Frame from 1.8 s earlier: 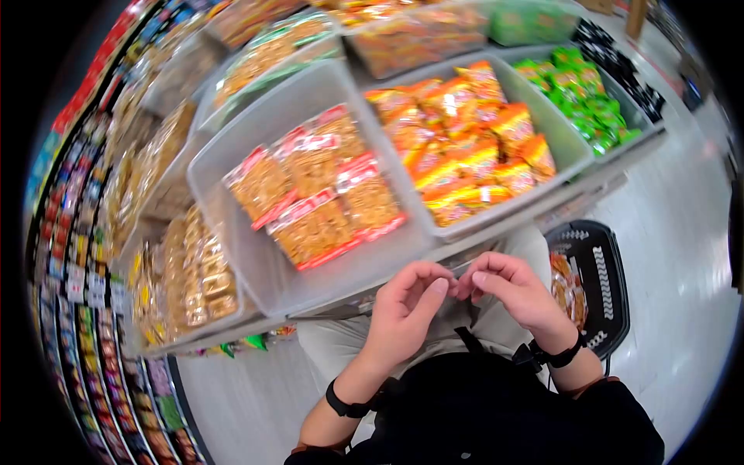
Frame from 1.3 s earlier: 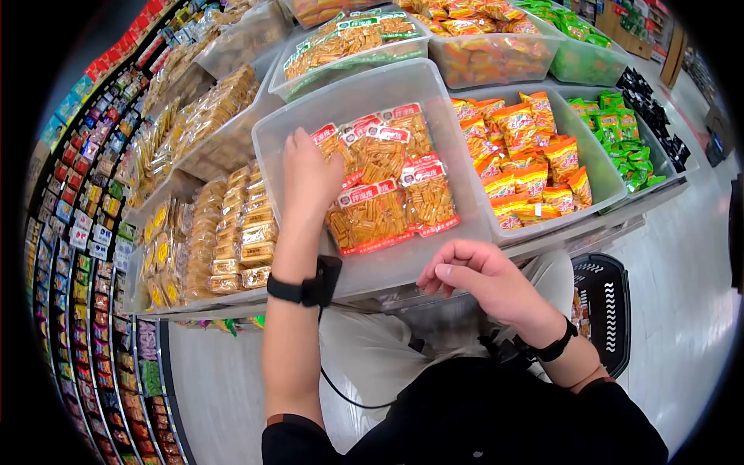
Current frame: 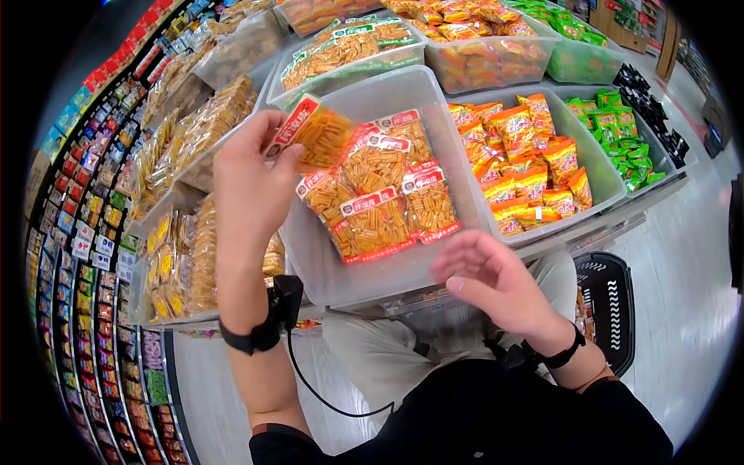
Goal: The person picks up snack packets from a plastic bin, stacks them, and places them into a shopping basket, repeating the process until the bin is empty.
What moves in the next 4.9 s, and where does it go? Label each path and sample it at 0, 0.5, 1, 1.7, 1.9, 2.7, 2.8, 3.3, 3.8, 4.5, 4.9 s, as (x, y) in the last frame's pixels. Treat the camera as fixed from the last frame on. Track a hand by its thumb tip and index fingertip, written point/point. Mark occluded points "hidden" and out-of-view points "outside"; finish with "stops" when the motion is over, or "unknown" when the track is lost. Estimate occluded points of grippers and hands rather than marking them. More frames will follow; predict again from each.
stack of red-and-white snack packets: (316, 135) (452, 262) (473, 246) (498, 212) (472, 221) (444, 227) (427, 229) (441, 262) (456, 277) (459, 265) (462, 263)
left hand: (299, 149)/(293, 128) (442, 248)/(442, 218) (387, 161)/(358, 135) (392, 134)/(396, 137) (417, 193)/(422, 193) (495, 288)/(458, 215) (476, 293)/(450, 226) (437, 299)/(451, 254) (429, 299)/(444, 257) (437, 277)/(435, 249) (392, 265)/(440, 250)
right hand: (450, 285)/(445, 255) (454, 286)/(438, 262) (479, 272)/(468, 243) (507, 222)/(497, 189) (489, 231)/(482, 193) (456, 267)/(463, 228) (442, 286)/(443, 246) (452, 292)/(473, 268) (478, 281)/(477, 243) (488, 276)/(488, 234) (490, 262)/(496, 226)

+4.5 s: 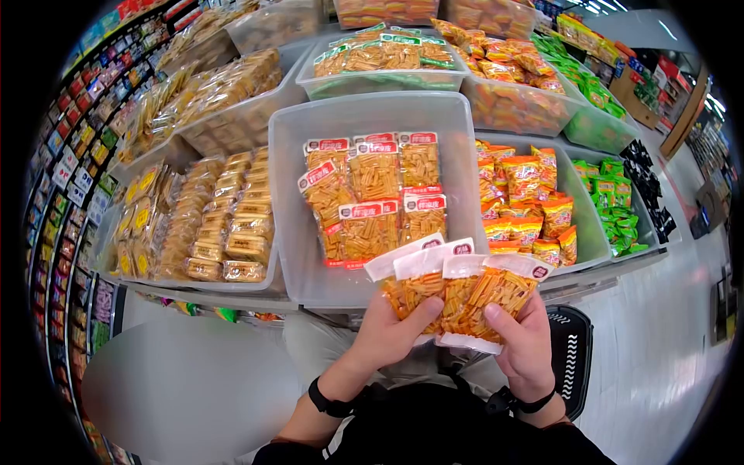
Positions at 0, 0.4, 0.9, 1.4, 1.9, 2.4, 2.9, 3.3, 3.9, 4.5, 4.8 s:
stack of red-and-white snack packets: (458, 293) (462, 291) (484, 299) (591, 335) (590, 384) (586, 375) hidden hidden hidden hidden hidden
stack of red-and-white snack packets: (324, 192) (324, 192) (324, 192) (324, 192) (324, 192) (324, 192) (324, 192) (324, 192) (324, 192) (351, 214) (407, 268)
left hand: (436, 300)/(437, 273) (400, 280)/(442, 275) (478, 308)/(470, 274) (604, 318)/(598, 307) (591, 379)/(588, 377) (571, 368)/(567, 362) (547, 350)/(548, 339) (457, 291)/(461, 272) (370, 217)/(365, 205) (376, 227)/(376, 215) (386, 262)/(386, 257)
right hand: (487, 309)/(492, 270) (490, 296)/(499, 264) (490, 313)/(503, 264) (595, 337)/(591, 315) (597, 384)/(595, 380) (598, 396)/(590, 400) (595, 345)/(592, 339) (487, 457)/(492, 455) (484, 357)/(481, 349) (477, 342)/(470, 336) (510, 296)/(495, 273)

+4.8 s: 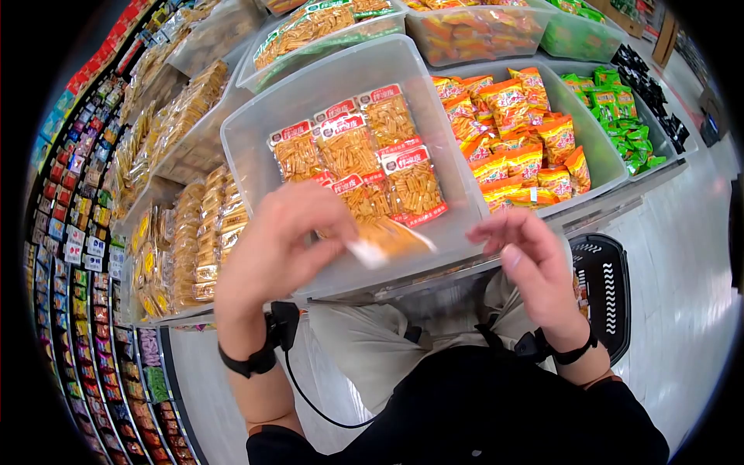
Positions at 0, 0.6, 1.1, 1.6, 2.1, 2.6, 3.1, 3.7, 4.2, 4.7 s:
stack of red-and-white snack packets: (385, 239) (441, 313) (505, 272) (527, 254) (435, 315) (451, 270) (442, 267) (438, 262) (446, 253) (460, 249)
left hand: (348, 242)/(345, 238) (408, 273)/(418, 253) (405, 164)/(395, 154) (386, 170)/(377, 170) (390, 273)/(396, 238) (367, 238)/(407, 194) (419, 273)/(427, 240) (427, 272)/(422, 243) (423, 268)/(421, 238) (448, 262)/(444, 232)
right hand: (502, 253)/(481, 225) (454, 338)/(426, 310) (510, 288)/(491, 253) (532, 261)/(514, 222) (498, 266)/(434, 266) (474, 285)/(474, 218) (473, 274)/(490, 216) (486, 266)/(492, 218) (500, 255)/(505, 211) (495, 260)/(504, 209)

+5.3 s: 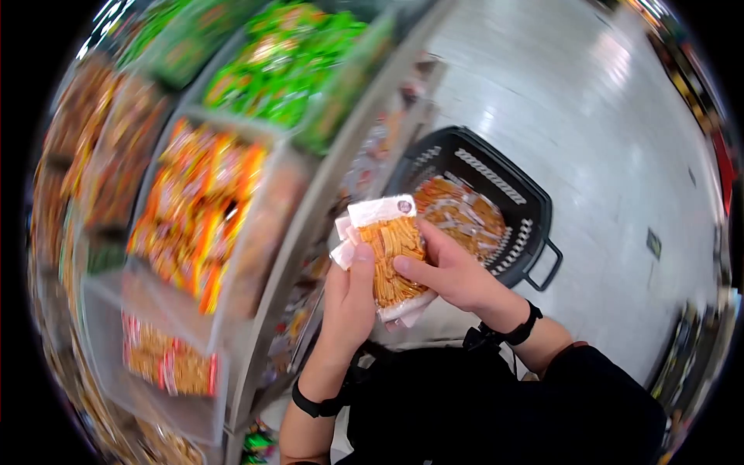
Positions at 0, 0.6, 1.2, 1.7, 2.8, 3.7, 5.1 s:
stack of red-and-white snack packets: (387, 256) (478, 192) (476, 189) hidden hidden hidden hidden
stack of red-and-white snack packets: (150, 337) (150, 337) (150, 337) (150, 337) (167, 396) (210, 381) (212, 396)
left hand: (361, 245)/(384, 235) (474, 182)/(468, 181) (406, 149)/(415, 150) (163, 380)/(163, 364) (153, 427)/(147, 414) (147, 344)/(118, 320) (189, 450)/(161, 429)
right hand: (398, 260)/(389, 227) (479, 191)/(480, 188) (498, 135)/(487, 136) (166, 342)/(158, 322) (180, 418)/(160, 386) (204, 417)/(195, 402) (206, 440)/(174, 400)

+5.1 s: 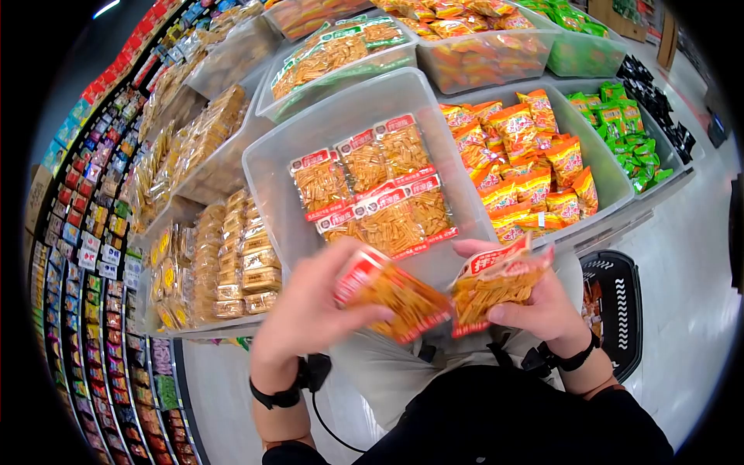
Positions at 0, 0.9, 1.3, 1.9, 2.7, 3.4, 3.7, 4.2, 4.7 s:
stack of red-and-white snack packets: (498, 285) (419, 253) (404, 285) (423, 287) (449, 280) (450, 277) (471, 279) (599, 277) (664, 320)
left hand: (388, 310)/(371, 258) (483, 290)/(426, 223) (416, 293)/(426, 244) (403, 310)/(422, 252) (422, 291)/(433, 256) (361, 284)/(418, 249) (444, 316)/(410, 254) (581, 300)/(560, 247) (654, 319)/(655, 306)
right hand: (488, 318)/(471, 255) (429, 290)/(433, 227) (444, 319)/(461, 261) (475, 296)/(472, 262) (484, 289)/(493, 248) (491, 291)/(502, 239) (481, 307)/(485, 256) (596, 306)/(593, 258) (662, 327)/(663, 317)

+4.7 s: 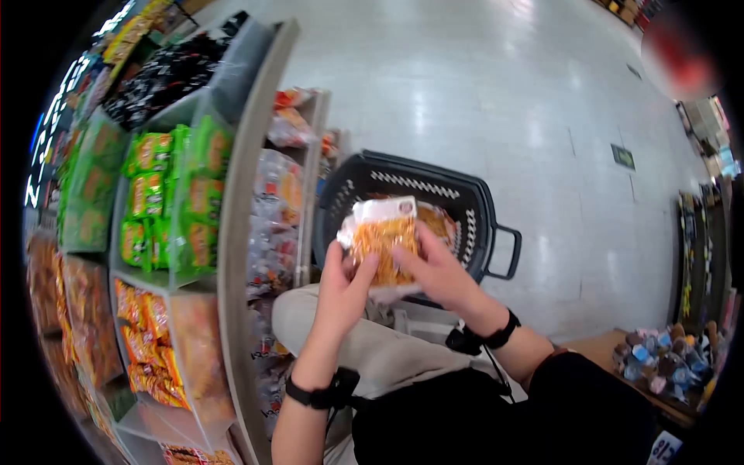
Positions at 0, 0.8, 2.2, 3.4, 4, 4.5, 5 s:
stack of red-and-white snack packets: hidden hidden (218, 464) outside outside (240, 462) outside
red-and-white snack packet: hidden hidden (196, 444) (196, 444) (196, 444) (195, 443) outside
left hand: (374, 258)/(362, 236) (332, 274)/(330, 261) (195, 462)/(184, 457) outside (191, 448)/(181, 440) (188, 443)/(186, 443) outside
right hand: (395, 250)/(388, 225) (422, 229)/(426, 215) outside outside outside outside outside

